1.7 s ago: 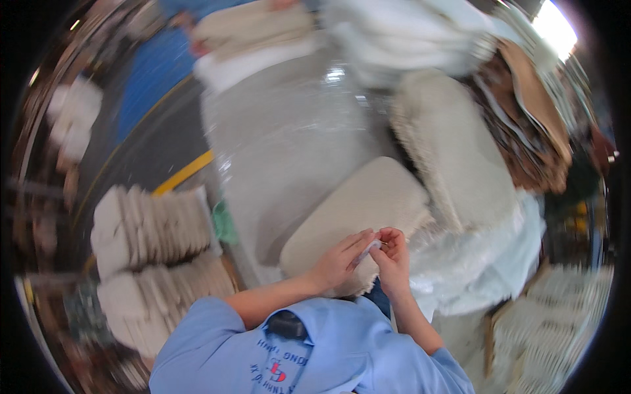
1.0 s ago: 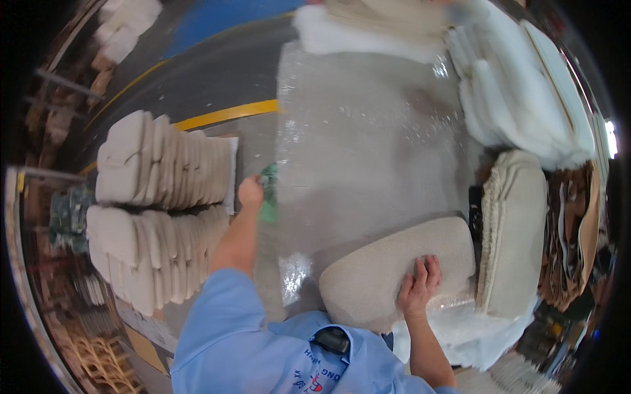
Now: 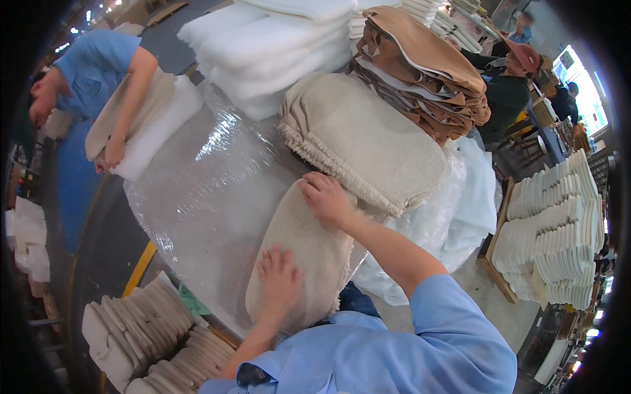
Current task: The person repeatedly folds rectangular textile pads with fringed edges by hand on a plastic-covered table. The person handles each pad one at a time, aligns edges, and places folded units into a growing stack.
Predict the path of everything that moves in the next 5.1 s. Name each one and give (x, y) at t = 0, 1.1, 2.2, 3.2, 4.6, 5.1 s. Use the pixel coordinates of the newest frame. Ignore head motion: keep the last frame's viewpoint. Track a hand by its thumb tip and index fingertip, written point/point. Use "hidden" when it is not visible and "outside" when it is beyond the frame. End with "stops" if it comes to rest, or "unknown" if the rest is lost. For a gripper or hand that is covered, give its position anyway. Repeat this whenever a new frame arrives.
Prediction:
beige fabric-covered pad with fringed edge: (301, 256) (299, 256) (297, 254) (300, 253) (302, 290) (316, 314)
left hand: (288, 273)/(279, 252) (301, 263)/(289, 238) (228, 279)/(218, 277) (224, 276)/(237, 271) (210, 311)/(226, 311) (266, 323)/(244, 314)
right hand: (305, 202)/(299, 187) (317, 275)/(317, 245) (282, 274)/(275, 239) (253, 314)/(237, 291) (379, 252)/(363, 247) (347, 285)/(361, 283)

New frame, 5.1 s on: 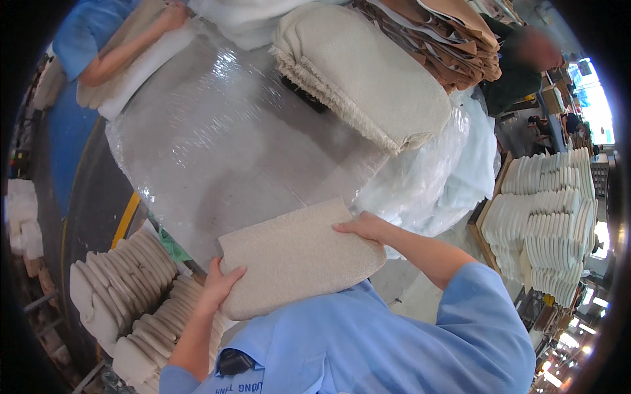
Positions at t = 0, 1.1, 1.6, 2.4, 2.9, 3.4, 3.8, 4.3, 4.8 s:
beige fabric-covered pad with fringed edge: (299, 258) (290, 220) (271, 193) (265, 194) (263, 199) (263, 185) (278, 196) (278, 202) (286, 195)
left hand: (244, 266)/(223, 256) (179, 244)/(202, 239) (170, 234)/(185, 215) (170, 256)/(175, 235) (174, 252)/(178, 233) (166, 244)/(180, 216) (211, 264)/(212, 244) (275, 237)/(258, 201) (256, 112)/(257, 108)
right hand: (334, 226)/(350, 227) (381, 168)/(347, 175) (359, 147)/(344, 150) (355, 125)/(332, 120) (330, 145)/(331, 129) (347, 97)/(334, 97) (340, 95)/(324, 93) (276, 121)/(268, 98) (277, 108)/(273, 90)

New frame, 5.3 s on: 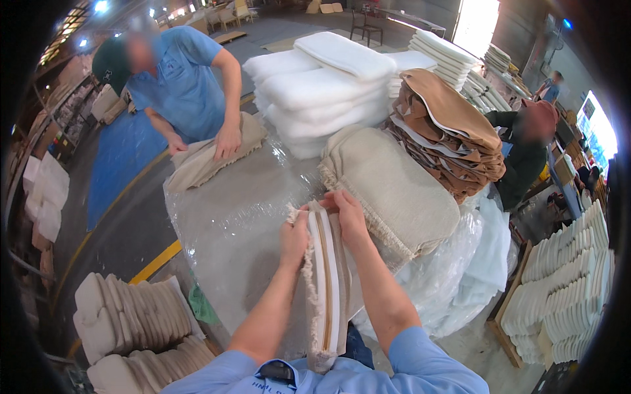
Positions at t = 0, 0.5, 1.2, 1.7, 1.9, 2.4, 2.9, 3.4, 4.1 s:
beige fabric-covered pad with fringed edge: (324, 284) (319, 280) (309, 271) (306, 268) (308, 268) (308, 250) (307, 251) (312, 256) (334, 258)
left hand: (301, 210)/(310, 208) (297, 189)/(310, 188) (296, 191)/(300, 188) (306, 214)/(302, 203) (297, 203)/(300, 203) (299, 206)/(301, 202) (300, 206)/(299, 205) (297, 142)/(322, 150) (293, 252)/(297, 253)
right hand: (332, 190)/(323, 193) (325, 168)/(307, 174) (309, 183)/(304, 173) (303, 200)/(303, 191) (306, 197)/(306, 190) (309, 203)/(307, 203) (301, 208)/(300, 202) (306, 211)/(306, 212) (353, 213)/(349, 217)

